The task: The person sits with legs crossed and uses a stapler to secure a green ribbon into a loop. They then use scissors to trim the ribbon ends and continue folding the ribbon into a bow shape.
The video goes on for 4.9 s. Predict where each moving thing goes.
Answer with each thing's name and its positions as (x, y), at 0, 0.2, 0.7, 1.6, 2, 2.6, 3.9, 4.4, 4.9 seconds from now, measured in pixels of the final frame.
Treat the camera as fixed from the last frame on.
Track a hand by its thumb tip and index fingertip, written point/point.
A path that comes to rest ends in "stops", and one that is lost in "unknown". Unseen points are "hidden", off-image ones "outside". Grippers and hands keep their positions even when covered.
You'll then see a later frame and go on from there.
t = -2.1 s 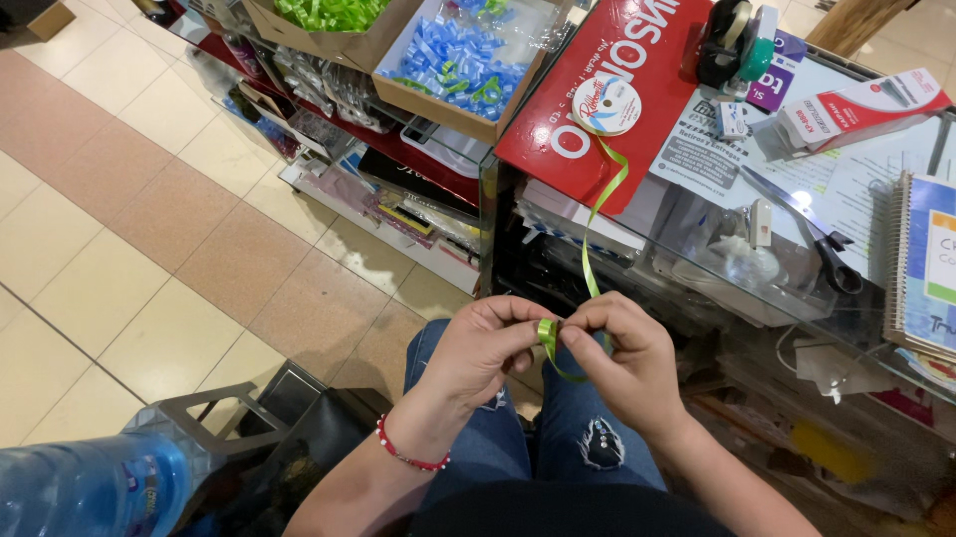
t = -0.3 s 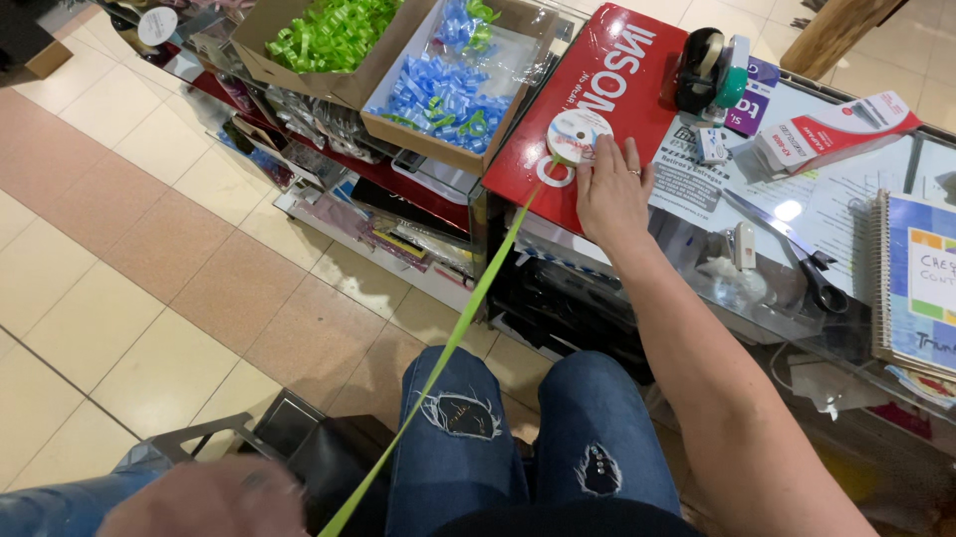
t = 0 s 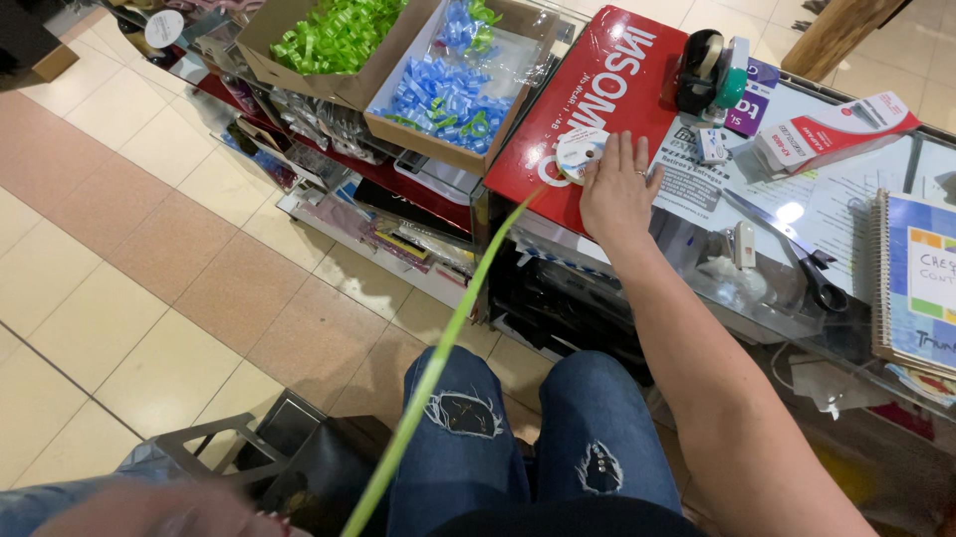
green ribbon bow: hidden (401, 385) (526, 334) (534, 347) (529, 340) (525, 334) (537, 343) (542, 355) (537, 336)
green ribbon strand: hidden (531, 293) (619, 269) (600, 269) (603, 273) (615, 263) (604, 259) stops
right hand: (592, 164)/(613, 137) (601, 166)/(611, 143) (546, 342)/(541, 337) (547, 337)/(546, 348) (546, 339)/(543, 347) (542, 356)/(545, 355) (556, 316)/(554, 326) (548, 327)/(550, 338) (560, 328)/(561, 324)

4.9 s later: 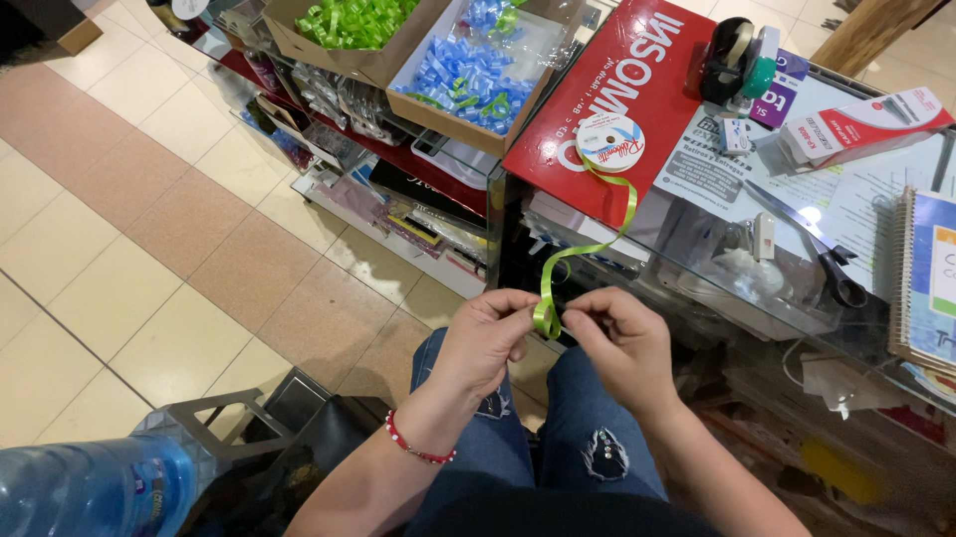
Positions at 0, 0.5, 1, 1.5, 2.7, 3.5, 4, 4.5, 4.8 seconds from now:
green ribbon bow: (545, 318) (562, 321) (566, 322) (550, 318) (547, 319) (545, 308) (551, 306) (550, 307) (562, 310)
right hand: (569, 310)/(569, 306) (556, 312)/(555, 320) (557, 314)/(557, 319) (577, 303)/(573, 300) (572, 279)/(567, 281) (561, 305)/(555, 295) (565, 302)/(562, 288) stops

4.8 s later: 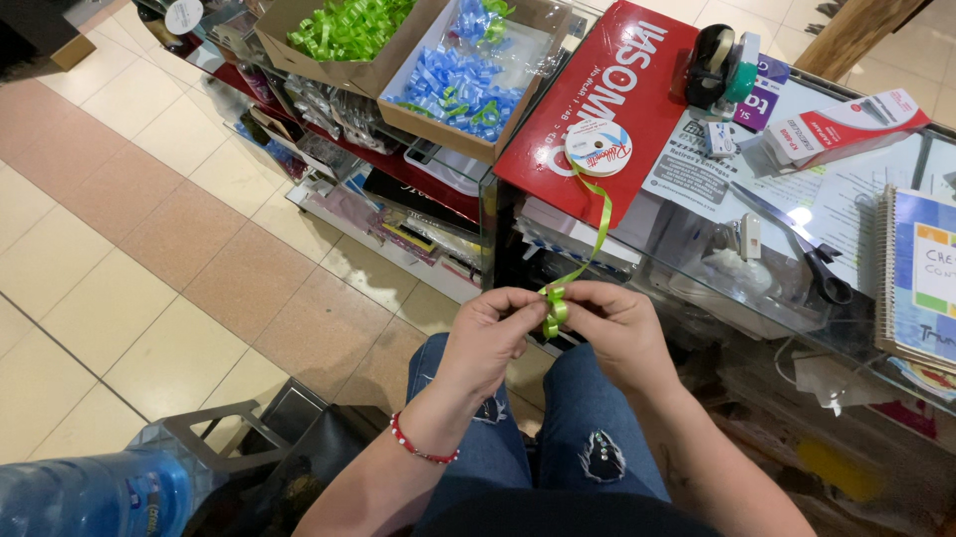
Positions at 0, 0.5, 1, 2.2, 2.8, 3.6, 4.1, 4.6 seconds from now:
right hand: (550, 306)/(549, 288) (551, 307)/(554, 288) (561, 307)/(560, 294) (558, 307)/(551, 311) (563, 307)/(554, 314) (563, 320)/(545, 308) (564, 309)/(556, 309) (559, 311)/(558, 317)

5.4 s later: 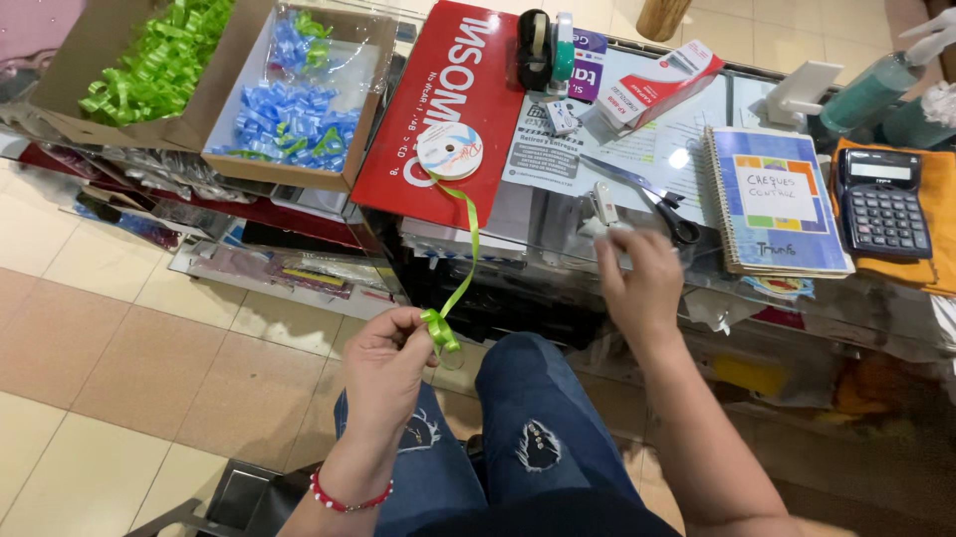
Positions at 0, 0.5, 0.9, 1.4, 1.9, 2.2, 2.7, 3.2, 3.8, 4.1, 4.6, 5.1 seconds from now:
green ribbon bow: (441, 330) (449, 330) (448, 333) (443, 342) (447, 351) (450, 350) (457, 349) (460, 335) (456, 335) (461, 330) (455, 330) (449, 329)
small white stapler: (605, 204) (571, 213) (500, 290) (477, 324) (478, 327) (478, 326) (481, 322) (484, 316) (486, 319) (490, 315) (493, 303) (564, 227)
left hand: (433, 330)/(433, 322) (440, 332)/(442, 321) (439, 336)/(441, 325) (435, 344)/(439, 335) (441, 346)/(443, 335) (444, 348)/(447, 336) (449, 347)/(449, 337) (456, 345)/(448, 319) (458, 335)/(459, 323) (463, 336)/(458, 309) (464, 332)/(455, 310) (455, 327)/(452, 317)
right hand: (596, 242)/(602, 235) (581, 223)/(584, 213) (515, 294)/(496, 273) (472, 336)/(468, 304) (470, 348)/(465, 312) (465, 347)/(461, 312) (468, 338)/(464, 313) (468, 333)/(465, 313) (464, 333)/(465, 312) (472, 328)/(473, 303) (483, 313)/(485, 289) (565, 234)/(561, 208)

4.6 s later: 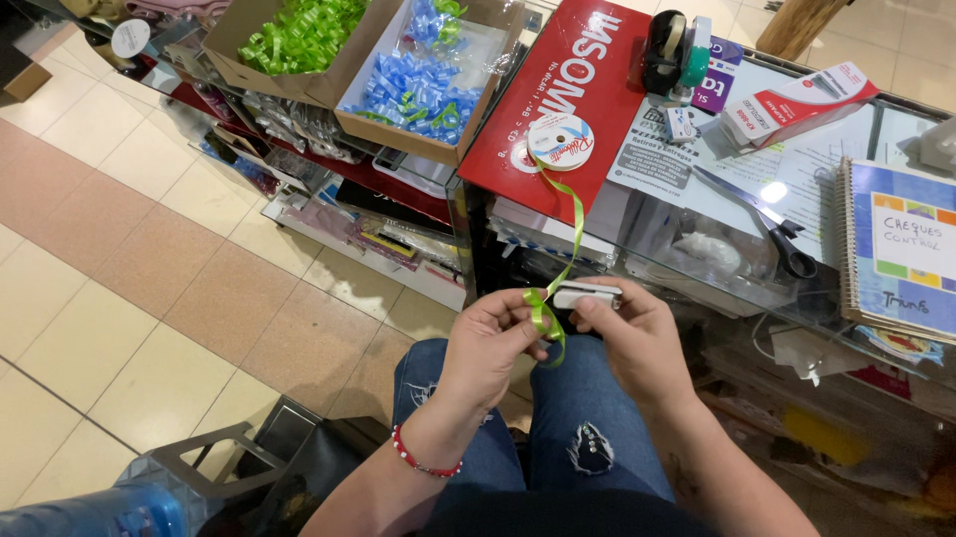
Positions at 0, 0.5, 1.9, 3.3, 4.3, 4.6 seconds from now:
green ribbon bow: (542, 313) (535, 312) (479, 281) (437, 278) (447, 278) (447, 281)
green ribbon strand: (578, 227) (578, 228) (583, 217) (572, 210) (570, 211) (561, 210)
small white stapler: (586, 295) (667, 235) (687, 216) stops
black-handled scissors: (768, 221) (768, 221) (770, 209) (546, 337) (513, 341) (510, 338)
left hand: (552, 317)/(544, 295) (542, 310)/(540, 301) (482, 276)/(491, 279) (438, 271)/(440, 271) (450, 276)/(447, 275) (458, 281)/(449, 279)
right hand: (574, 302)/(579, 280) (666, 242)/(668, 215) (776, 252)/(786, 247) (585, 369)/(565, 352) (540, 374)/(526, 358) (535, 368)/(519, 357)

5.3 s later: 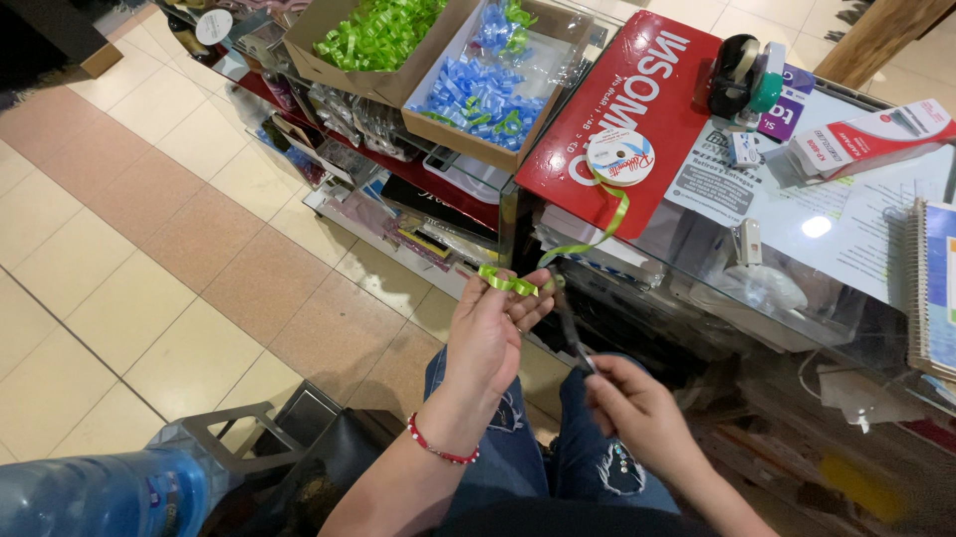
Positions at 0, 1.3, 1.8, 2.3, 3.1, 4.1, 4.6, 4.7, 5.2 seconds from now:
green ribbon strand: (615, 222) (615, 222) (626, 210) (581, 221) (535, 226) (586, 220) (590, 217) (589, 216) (561, 216)
black-handled scissors: (575, 340) (838, 241) (847, 249) stops
left hand: (509, 275)/(510, 278) (520, 96)/(523, 113) (634, 232)/(618, 221) (569, 253)/(566, 254) (496, 271)/(493, 271) (599, 230)/(587, 236) (592, 230)/(581, 225) (606, 228)/(594, 225) (554, 257)/(552, 259)
right hand: (594, 379)/(583, 368) (849, 278)/(863, 283) (661, 222)/(654, 194) (626, 191)/(631, 164) (606, 198)/(615, 168) (610, 199)/(619, 172) (608, 199)/(610, 171) (608, 200)/(610, 172) (609, 200)/(619, 169)

